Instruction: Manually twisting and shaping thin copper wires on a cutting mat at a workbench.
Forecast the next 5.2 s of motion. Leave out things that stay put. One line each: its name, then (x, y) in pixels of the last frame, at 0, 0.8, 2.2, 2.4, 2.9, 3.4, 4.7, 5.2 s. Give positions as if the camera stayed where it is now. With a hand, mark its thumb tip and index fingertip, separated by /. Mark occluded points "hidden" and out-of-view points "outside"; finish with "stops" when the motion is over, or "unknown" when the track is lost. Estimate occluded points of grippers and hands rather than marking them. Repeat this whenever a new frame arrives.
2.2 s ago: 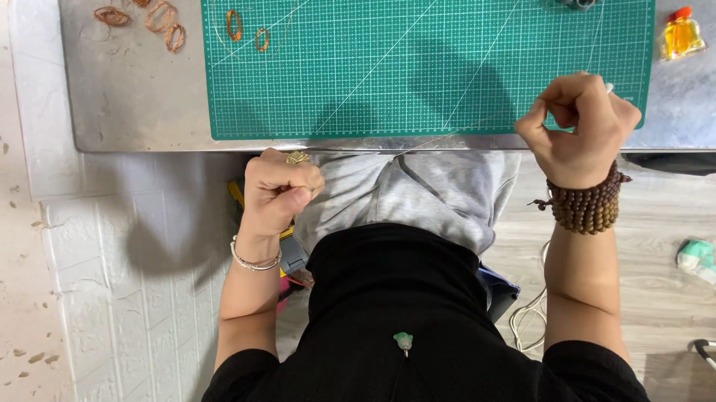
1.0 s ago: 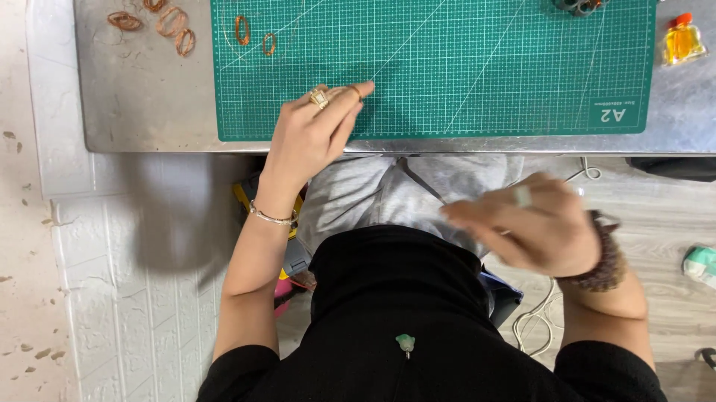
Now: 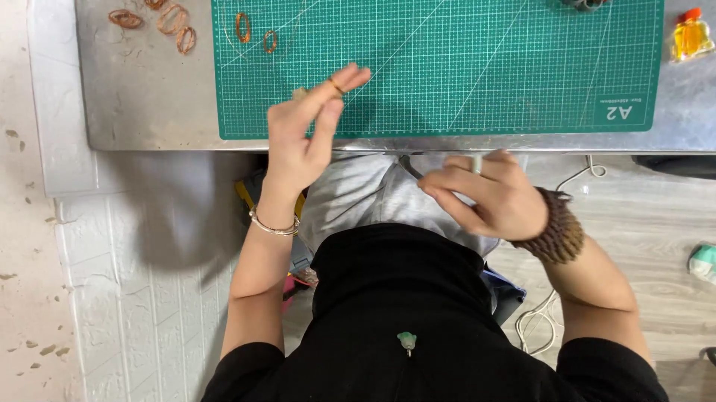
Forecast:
thin copper wire coil: (336, 86) (363, 94) (401, 122) (388, 126) (409, 126) (341, 98) (387, 118) (401, 127)
left hand: (336, 101)/(353, 67) (369, 116)/(384, 85) (403, 128)/(407, 128) (403, 129)/(390, 157) (415, 131)/(414, 151) (344, 109)/(362, 88) (406, 138)/(409, 110) (408, 146)/(416, 126)
right hand: (430, 189)/(423, 185) (412, 151)/(402, 154) (426, 132)/(424, 138) (452, 85)/(450, 93) (480, 54)/(471, 65) (412, 156)/(411, 156) (439, 159)/(427, 158) (435, 165)/(423, 163)

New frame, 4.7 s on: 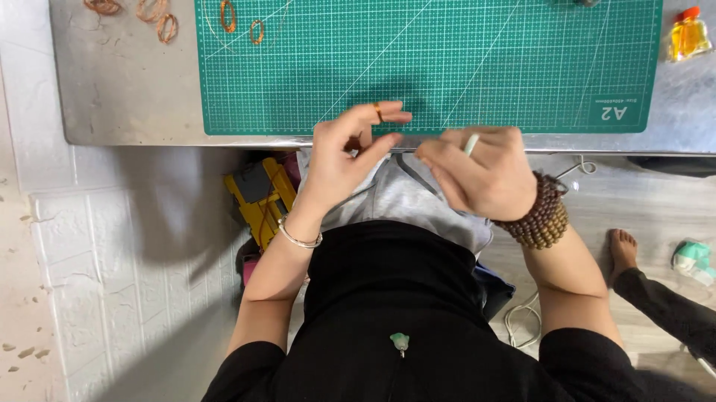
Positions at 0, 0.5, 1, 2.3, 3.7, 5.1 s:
thin copper wire coil: (378, 113) (393, 122) (363, 131) (352, 90) (387, 107) (355, 105)
large gray tube-cluster spool with copper wire: hidden hidden hidden outside (586, 20) (577, 29)
left hand: (398, 134)/(402, 104) (400, 142)/(409, 121) (361, 126)/(386, 137) (352, 102)/(377, 80) (399, 124)/(406, 107) (355, 108)/(382, 100)
right hand: (432, 157)/(420, 155) (428, 163)/(415, 161) (411, 117)/(402, 117) (408, 128)/(399, 134) (409, 143)/(399, 147) (403, 116)/(397, 125)

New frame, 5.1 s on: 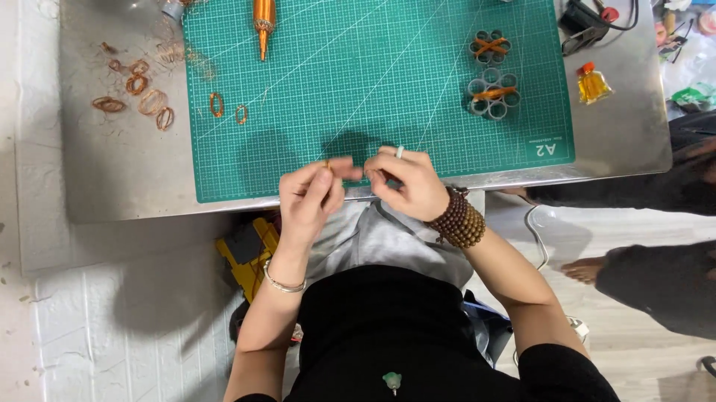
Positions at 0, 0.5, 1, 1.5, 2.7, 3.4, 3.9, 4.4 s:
thin copper wire coil: (328, 166) (351, 177) (337, 159) (357, 171) (301, 207) (239, 199) (115, 206) (243, 192)
large gray tube-cluster spool with copper wire: (493, 94) (480, 101) (480, 101) (480, 101) (464, 101) (478, 75) (514, 78) (502, 76)
left hand: (327, 169)/(350, 160) (357, 175)/(349, 192) (346, 163)/(355, 165) (362, 185)/(367, 174) (306, 206)/(285, 233) (213, 202)/(235, 193) (100, 203)/(113, 229) (242, 184)/(259, 202)
right hand: (370, 170)/(365, 179) (379, 171)/(388, 181) (374, 195)/(377, 197) (385, 187)/(386, 197) (462, 111)/(461, 120) (527, 47)/(524, 54) (542, 40)/(535, 45) (489, 54)/(512, 17)

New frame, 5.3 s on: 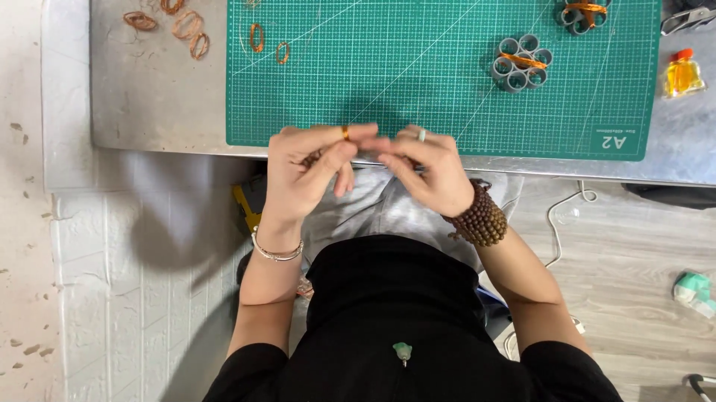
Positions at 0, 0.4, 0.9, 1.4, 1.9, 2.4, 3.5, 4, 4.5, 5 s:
thin copper wire coil: (346, 133) (365, 120) (372, 163) (370, 172) (378, 131) (392, 174) (385, 129) (375, 125) (413, 166) (397, 149)
left hand: (351, 148)/(369, 134) (374, 143)/(384, 109) (380, 168)/(361, 190) (380, 175)/(350, 197) (381, 152)/(397, 109) (396, 175)/(398, 198) (385, 137)/(407, 127) (382, 135)/(399, 121) (417, 173)/(422, 177) (397, 156)/(418, 143)
right hand: (379, 156)/(372, 152) (409, 154)/(413, 161) (463, 102)/(467, 106) (388, 173)/(382, 169) (397, 160)/(390, 160) (418, 146)/(411, 146) (403, 206)/(400, 209) (411, 187)/(401, 182) (437, 158)/(428, 157) (405, 180)/(398, 182)

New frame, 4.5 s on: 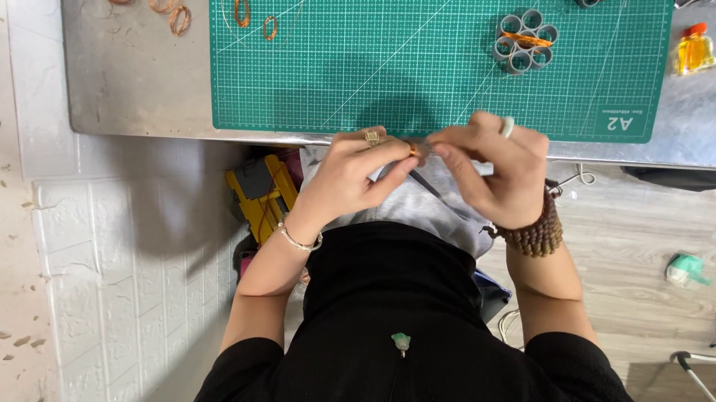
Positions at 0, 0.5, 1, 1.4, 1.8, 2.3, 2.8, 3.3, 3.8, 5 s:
thin copper wire coil: (412, 150) (395, 132) (402, 159) (397, 137) (387, 125) (398, 144) (368, 95) (391, 127) (379, 136) (316, 97)
large gray tube-cluster spool with copper wire: (525, 41) (525, 41) (523, 46) (520, 48) (517, 49) (480, 90) (478, 94) (478, 94) (482, 84) (524, 92)
left hand: (416, 158)/(421, 162) (394, 140)/(418, 126) (413, 167)/(423, 169) (393, 145)/(398, 149) (389, 147)/(411, 134) (404, 148)/(402, 168) (372, 104)/(389, 82) (394, 130)/(388, 140) (383, 137)/(366, 157) (323, 88)/(309, 123)
right hand: (437, 141)/(428, 141) (403, 165)/(396, 168) (417, 136)/(411, 137) (420, 148)/(417, 149) (405, 144)/(398, 145) (410, 125)/(403, 129) (401, 134)/(386, 134) (403, 129)/(402, 132) (429, 107)/(432, 115) (586, 27)/(583, 44)

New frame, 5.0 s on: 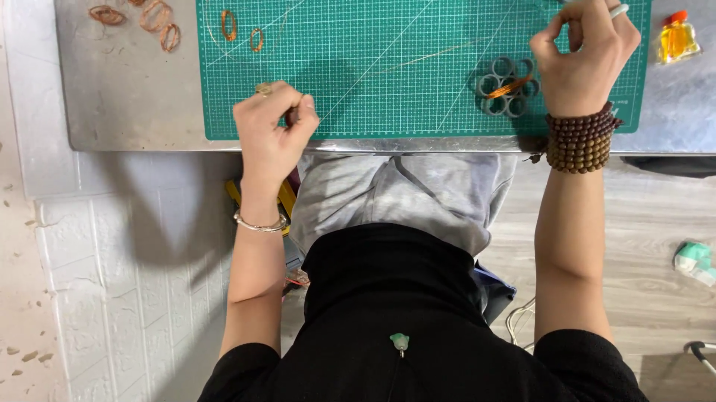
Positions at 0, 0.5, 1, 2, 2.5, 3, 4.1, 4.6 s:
thin copper wire coil: (302, 103) (349, 112) (354, 99) (336, 97) (398, 166) (346, 100) (386, 142) (358, 116)
left hand: (307, 94)/(295, 129) (353, 113)/(366, 124) (338, 113)/(371, 83) (344, 115)/(353, 91) (401, 174)/(403, 192) (354, 113)/(367, 91) (388, 150)/(396, 155) (362, 122)/(383, 117)
right hand: (566, 20)/(564, 36) (471, 83)/(454, 65) (412, 134)/(405, 137) (480, 207)/(460, 210) (470, 110)/(448, 104) (378, 151)/(372, 152) (399, 124)/(391, 127) (390, 150)/(383, 151)

